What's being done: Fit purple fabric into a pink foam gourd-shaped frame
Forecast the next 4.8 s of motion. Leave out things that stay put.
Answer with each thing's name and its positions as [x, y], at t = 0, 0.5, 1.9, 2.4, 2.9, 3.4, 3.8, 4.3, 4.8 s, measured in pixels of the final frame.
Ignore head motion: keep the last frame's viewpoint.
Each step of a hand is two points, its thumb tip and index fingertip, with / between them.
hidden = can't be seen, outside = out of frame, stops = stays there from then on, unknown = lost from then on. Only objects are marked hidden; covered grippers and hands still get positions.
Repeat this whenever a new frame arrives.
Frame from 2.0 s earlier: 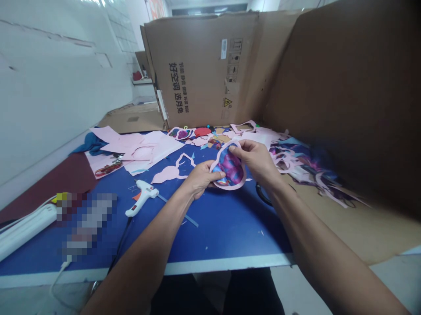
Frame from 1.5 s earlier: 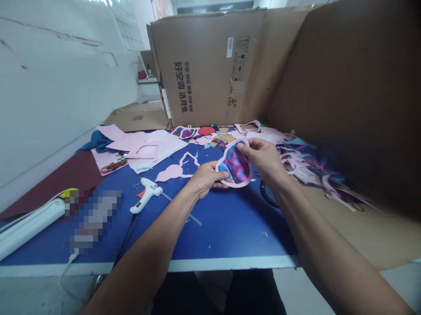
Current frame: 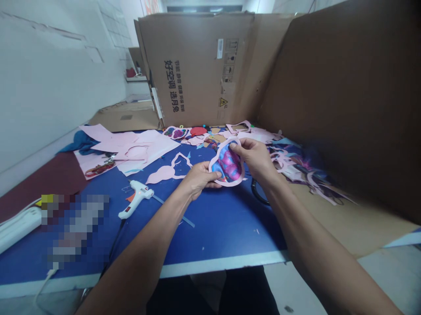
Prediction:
purple patterned fabric with pink foam backing frame: [228, 164] [228, 164] [221, 177] [220, 178] [216, 173] [154, 149] [153, 152] [148, 150] [161, 152]
pink foam gourd-shaped frame: [181, 165] [181, 165] [181, 165] [181, 165] [181, 165] [182, 167] [183, 168] [179, 156] [197, 144]
left hand: [226, 175]/[222, 169] [230, 176]/[224, 170] [222, 165]/[218, 170] [223, 166]/[219, 169] [215, 160]/[210, 165] [141, 141]/[139, 152] [141, 146]/[140, 156] [138, 145]/[139, 153] [152, 144]/[149, 151]
right hand: [228, 145]/[233, 149] [226, 147]/[231, 149] [213, 160]/[221, 163] [213, 160]/[221, 162] [219, 150]/[222, 158] [189, 158]/[189, 157] [178, 161]/[182, 157] [183, 145]/[191, 144] [205, 132]/[213, 134]

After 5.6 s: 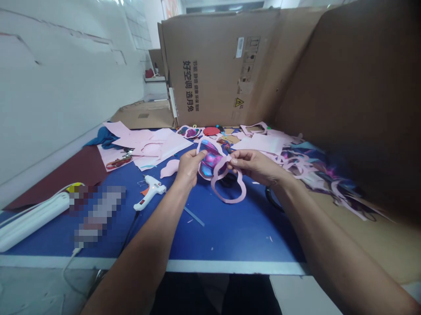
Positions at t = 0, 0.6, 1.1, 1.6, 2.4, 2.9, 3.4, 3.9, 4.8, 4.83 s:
purple patterned fabric with pink foam backing frame: [210, 160] [216, 162] [216, 162] [231, 173] [233, 174] [232, 176] [230, 178] stops
pink foam gourd-shaped frame: [228, 181] [230, 178] [241, 186] [237, 180] [234, 175] [233, 176] [231, 178] stops
left hand: [210, 150]/[206, 155] [214, 152]/[207, 157] [215, 152]/[208, 159] [233, 162]/[226, 166] [236, 166]/[229, 169] [228, 155]/[227, 163] [232, 162]/[228, 167] [232, 161]/[227, 170] stops
right hand: [228, 162]/[230, 164] [231, 159]/[234, 161] [233, 172]/[234, 172] [233, 157]/[234, 159] [230, 154]/[235, 155] [229, 155]/[234, 154] [227, 157]/[230, 152] [226, 158]/[231, 160] stops

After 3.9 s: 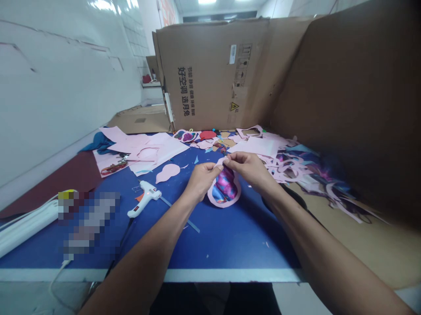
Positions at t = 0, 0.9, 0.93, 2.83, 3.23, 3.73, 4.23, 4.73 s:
purple patterned fabric with pink foam backing frame: [224, 185] [225, 185] [225, 185] [220, 175] [221, 177] stops
pink foam gourd-shaped frame: [224, 185] [225, 185] [225, 185] [220, 175] [221, 177] stops
right hand: [221, 162]/[227, 165] [221, 161]/[227, 166] [220, 161]/[227, 166] [228, 152]/[233, 165] [217, 168]/[225, 169] [217, 169]/[227, 171] stops

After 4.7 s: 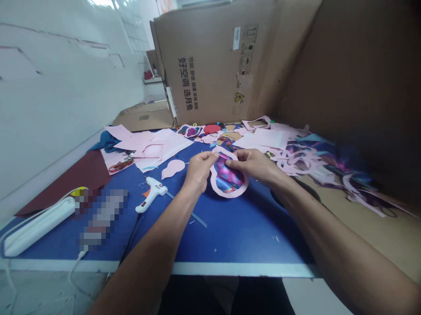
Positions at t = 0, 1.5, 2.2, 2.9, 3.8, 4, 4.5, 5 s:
purple patterned fabric with pink foam backing frame: [228, 173] [223, 167] [224, 167] [224, 168] [230, 177] [231, 179] [237, 176] [243, 169]
pink foam gourd-shaped frame: [228, 173] [223, 167] [224, 167] [224, 168] [230, 177] [231, 179] [237, 176] [242, 169]
left hand: [225, 152]/[217, 160] [217, 147]/[212, 155] [217, 147]/[212, 156] [217, 147]/[212, 157] [232, 155]/[227, 162] [234, 157]/[229, 164] [232, 153]/[229, 166] [240, 165]/[235, 173]
right hand: [220, 165]/[232, 167] [224, 157]/[230, 163] [221, 166]/[230, 167] [221, 168]/[228, 168] [224, 155]/[228, 159] [223, 156]/[228, 159] [232, 150]/[237, 154] [239, 144]/[244, 148]

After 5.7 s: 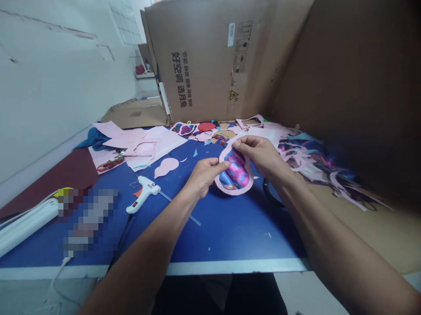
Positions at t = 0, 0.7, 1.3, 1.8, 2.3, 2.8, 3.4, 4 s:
purple patterned fabric with pink foam backing frame: [235, 170] [231, 176] [229, 181] [232, 175] [236, 169] [240, 165] [240, 164] [235, 168]
pink foam gourd-shaped frame: [234, 170] [231, 176] [229, 181] [232, 175] [236, 169] [240, 165] [239, 164] [235, 168]
left hand: [235, 161]/[228, 168] [239, 166]/[230, 165] [236, 168]/[228, 168] [235, 165]/[229, 168] [236, 168]/[232, 171] [236, 172]/[235, 174] [238, 171]/[235, 172] [240, 175]/[233, 169]
right hand: [230, 144]/[235, 148] [223, 151]/[228, 155] [218, 155]/[225, 159] [223, 149]/[230, 155] [230, 145]/[235, 150] [237, 140]/[241, 145] [237, 139]/[242, 145] [229, 145]/[234, 149]

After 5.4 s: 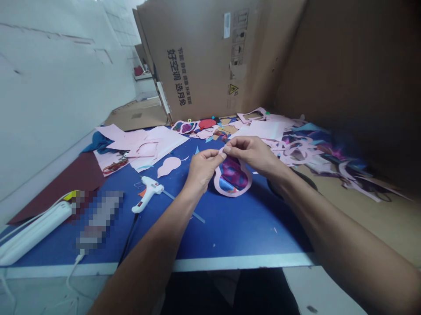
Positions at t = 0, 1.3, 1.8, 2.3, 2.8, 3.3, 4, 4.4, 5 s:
purple patterned fabric with pink foam backing frame: [232, 173] [229, 172] [212, 156] [209, 155] [206, 156] [218, 176] [222, 179] [223, 179] [226, 180]
pink foam gourd-shaped frame: [232, 173] [229, 172] [212, 156] [209, 155] [206, 156] [218, 176] [222, 179] [223, 179] [226, 180]
black-handled scissors: hidden hidden hidden hidden [229, 165] [240, 147] stops
left hand: [228, 154]/[224, 156] [221, 151]/[219, 154] [198, 138]/[193, 144] [192, 138]/[188, 144] [192, 139]/[188, 142] [214, 157]/[210, 159] [216, 161]/[217, 163] [211, 164]/[214, 160] [221, 181]/[224, 172]
right hand: [220, 150]/[226, 155] [217, 158]/[223, 159] [217, 156]/[220, 158] [220, 149]/[227, 159] [230, 166]/[230, 164] [245, 153]/[245, 152] [231, 160]/[223, 159] [233, 164]/[229, 165] [234, 164]/[231, 167]

